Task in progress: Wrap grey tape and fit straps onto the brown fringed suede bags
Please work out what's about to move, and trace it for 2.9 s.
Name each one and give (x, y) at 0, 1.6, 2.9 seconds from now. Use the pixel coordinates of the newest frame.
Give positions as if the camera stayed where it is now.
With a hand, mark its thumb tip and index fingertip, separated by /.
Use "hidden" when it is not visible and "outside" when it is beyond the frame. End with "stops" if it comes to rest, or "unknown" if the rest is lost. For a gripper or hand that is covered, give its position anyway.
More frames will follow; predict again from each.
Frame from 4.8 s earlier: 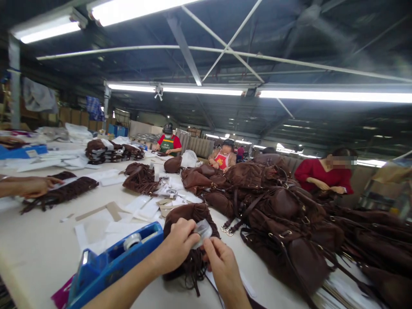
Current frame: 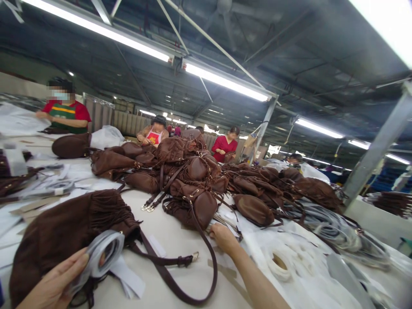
coiled strap wrapped in grey tape: (103, 255) hidden (100, 267)
right hand: (209, 235)/(211, 234) (250, 294)/(245, 303) outside/(233, 300)

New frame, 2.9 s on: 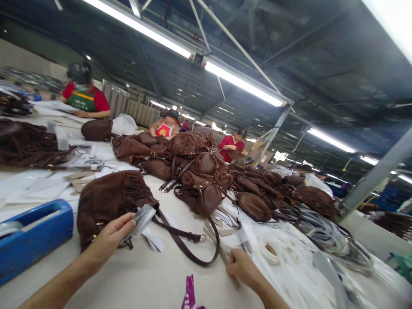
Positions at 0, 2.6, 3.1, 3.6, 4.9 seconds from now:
coiled strap wrapped in grey tape: (141, 221) (137, 223) (133, 218) (136, 220) (147, 234)
brown cardboard strip: (219, 246) (170, 229) (162, 226) (153, 234) (149, 249)
left hand: (141, 224)/(139, 219) (133, 216)/(137, 223) (129, 213)/(134, 220) (132, 216)/(136, 222) (143, 239)/(142, 240)
right hand: (234, 273)/(232, 266) (177, 247)/(175, 255) (163, 240)/(162, 244) (154, 242)/(158, 256) (153, 254)/(146, 256)

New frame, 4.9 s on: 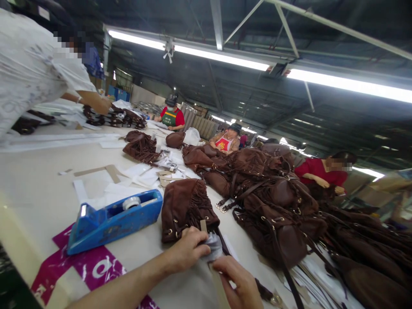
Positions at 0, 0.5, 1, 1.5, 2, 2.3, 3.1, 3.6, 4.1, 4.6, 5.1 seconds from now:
coiled strap wrapped in grey tape: (212, 247) (209, 252) (210, 259) (211, 255) (210, 255) (210, 252) (209, 253) (208, 256) stops
brown cardboard strip: (213, 266) (218, 261) (216, 259) (214, 250) (214, 248) (214, 244) (214, 247) (208, 250) stops
left hand: (208, 251)/(206, 251) (206, 262)/(210, 254) (202, 263)/(213, 249) (212, 272)/(214, 248) (205, 268)/(210, 250) (206, 267)/(208, 253) stops
right hand: (217, 275)/(211, 272) (212, 268)/(206, 261) (210, 269)/(211, 272) (206, 264)/(213, 246) (214, 259)/(220, 247) (212, 256)/(217, 254) (212, 254)/(210, 261) (214, 262)/(212, 268) (257, 251)/(263, 254) (214, 253)/(211, 256) (212, 268)/(211, 252)

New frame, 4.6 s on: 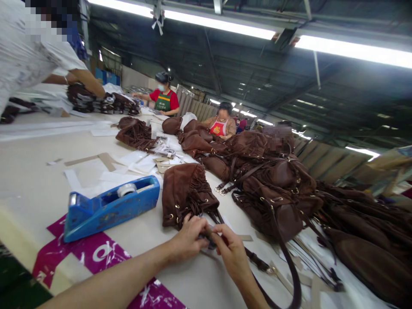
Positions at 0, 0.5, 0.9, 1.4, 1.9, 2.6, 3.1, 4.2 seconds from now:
right hand: (212, 234)/(210, 236) (210, 247)/(210, 233) (211, 245)/(205, 239) (208, 248)/(208, 246) (209, 245)/(208, 242) (210, 243)/(206, 249) (209, 239)/(210, 236) (211, 243)/(204, 248)

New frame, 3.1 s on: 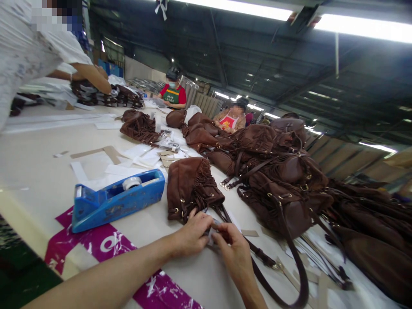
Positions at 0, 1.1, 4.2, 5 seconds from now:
coiled strap wrapped in grey tape: (212, 233) (212, 228) hidden (242, 227)
right hand: (215, 234)/(216, 231) (218, 238)/(210, 242) unknown

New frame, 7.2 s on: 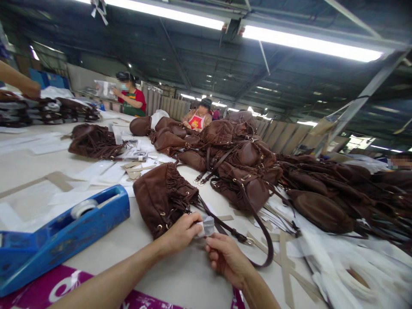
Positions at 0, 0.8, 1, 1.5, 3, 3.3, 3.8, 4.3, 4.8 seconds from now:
coiled strap wrapped in grey tape: (205, 227) (204, 227) (203, 225) (192, 219) (202, 228) (203, 228) (212, 232) (201, 279) (137, 274)
left hand: (201, 227)/(203, 230) (202, 228)/(203, 233) (201, 225)/(201, 226) (197, 213)/(192, 217) (198, 224)/(196, 227) (199, 223)/(195, 227) (199, 256)/(208, 241) (195, 287)/(203, 270) (162, 226)/(159, 231)
right hand: (205, 240)/(206, 240) (198, 238)/(201, 234) (199, 237)/(201, 235) (216, 234)/(216, 234) (202, 235)/(203, 237) (202, 233)/(202, 234) (205, 230)/(201, 236) (238, 265)/(235, 263) (240, 238)/(230, 232)

